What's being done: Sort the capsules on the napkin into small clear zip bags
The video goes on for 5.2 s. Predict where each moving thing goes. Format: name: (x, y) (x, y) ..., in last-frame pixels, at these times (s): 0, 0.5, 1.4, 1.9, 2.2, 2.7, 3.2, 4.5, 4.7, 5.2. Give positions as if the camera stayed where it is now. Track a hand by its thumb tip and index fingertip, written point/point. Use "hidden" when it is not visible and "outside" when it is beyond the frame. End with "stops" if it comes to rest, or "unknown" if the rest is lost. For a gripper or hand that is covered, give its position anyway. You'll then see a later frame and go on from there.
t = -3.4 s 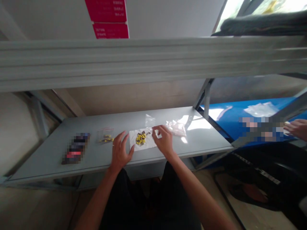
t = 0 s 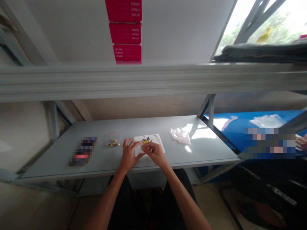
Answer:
right hand: (145, 147)/(143, 148) (152, 140)/(151, 141) (151, 144)/(148, 143) (142, 146)/(140, 147) (149, 145)/(147, 145) (151, 149)/(148, 148) (143, 150)/(142, 152) (145, 150)/(143, 150) (147, 148)/(144, 147) (147, 150)/(147, 149)

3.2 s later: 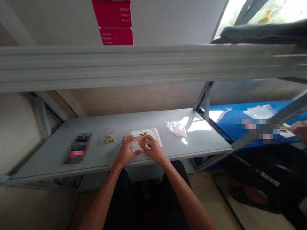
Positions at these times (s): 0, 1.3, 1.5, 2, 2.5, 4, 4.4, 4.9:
small clear zip bag: (136, 146) (137, 146) (135, 145) (136, 146) (134, 144) (142, 155) stops
left hand: (144, 151)/(141, 138) (144, 151)/(141, 139) (143, 149)/(140, 137) (143, 149)/(140, 139) (140, 147)/(138, 138) (138, 145)/(137, 145) stops
right hand: (141, 144)/(140, 146) (143, 144)/(140, 144) (145, 142)/(142, 142) (145, 144)/(145, 143) (150, 142)/(147, 140) (142, 145)/(143, 147) (142, 145)/(142, 142) (142, 146)/(141, 147)

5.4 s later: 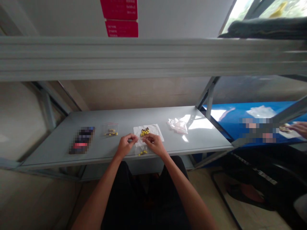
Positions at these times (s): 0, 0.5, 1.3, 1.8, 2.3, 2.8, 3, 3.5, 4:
small clear zip bag: (141, 148) (138, 150) (139, 147) (132, 140) (106, 127) (114, 129) (114, 129) (111, 130) (111, 130)
left hand: (138, 139)/(137, 141) (140, 140)/(139, 142) (137, 138)/(137, 141) (128, 132)/(129, 134) (106, 125)/(105, 121) (117, 132)/(118, 126) (116, 131)/(114, 123) (111, 122)/(105, 116) (121, 132)/(120, 127)
right hand: (143, 139)/(142, 141) (142, 140)/(142, 145) (143, 138)/(144, 142) (149, 133)/(148, 142) (149, 133)/(149, 141) (150, 132)/(149, 141) (150, 132)/(150, 141) (150, 132)/(150, 141) (166, 128)/(165, 122)

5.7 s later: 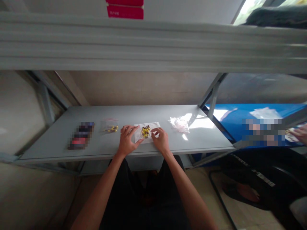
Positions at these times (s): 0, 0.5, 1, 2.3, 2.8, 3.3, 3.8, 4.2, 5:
right hand: (152, 134)/(150, 133) (146, 138)/(144, 137) (147, 136)/(144, 136) (142, 133)/(140, 133) (149, 135)/(146, 133) (144, 134)/(142, 133) (148, 135)/(144, 133) (146, 135)/(144, 135) (145, 133)/(143, 134)

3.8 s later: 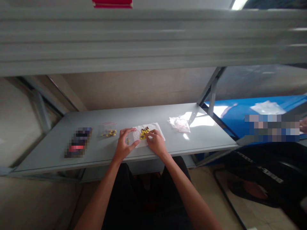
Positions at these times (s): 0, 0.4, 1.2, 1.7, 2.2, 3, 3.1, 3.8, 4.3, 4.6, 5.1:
small clear zip bag: (133, 137) (134, 139) (136, 140) (135, 140) (134, 139) (130, 138) (130, 138) (135, 147) (140, 148) stops
left hand: (139, 140)/(136, 131) (140, 141)/(138, 132) (143, 144)/(141, 134) (141, 142)/(139, 133) (139, 141)/(137, 133) (136, 138)/(132, 131) (137, 139)/(133, 132) (137, 138)/(136, 132) (137, 138)/(138, 140) stops
right hand: (148, 137)/(144, 136) (147, 138)/(145, 137) (145, 136)/(143, 137) (145, 140)/(141, 138) (144, 139)/(141, 139) (143, 140)/(140, 139) (143, 138)/(140, 138) (143, 138)/(141, 141) stops

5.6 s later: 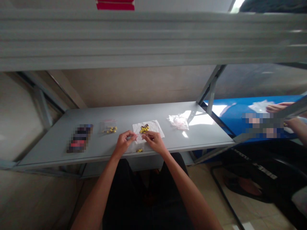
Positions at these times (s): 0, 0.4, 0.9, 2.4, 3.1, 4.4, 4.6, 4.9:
small clear zip bag: (139, 144) (139, 147) (141, 145) (110, 128) stops
small clear zip bag: hidden hidden hidden hidden (144, 128) (138, 138) stops
left hand: (137, 136)/(137, 138) (140, 138)/(139, 140) (138, 136)/(137, 141) (115, 132)/(116, 128) (132, 140)/(130, 128) (141, 141)/(138, 130) stops
right hand: (143, 136)/(142, 139) (141, 138)/(142, 141) (143, 135)/(144, 140) (175, 122)/(172, 118) (151, 126)/(148, 125) (141, 138)/(140, 139) (142, 138)/(142, 138) (142, 137)/(142, 137)

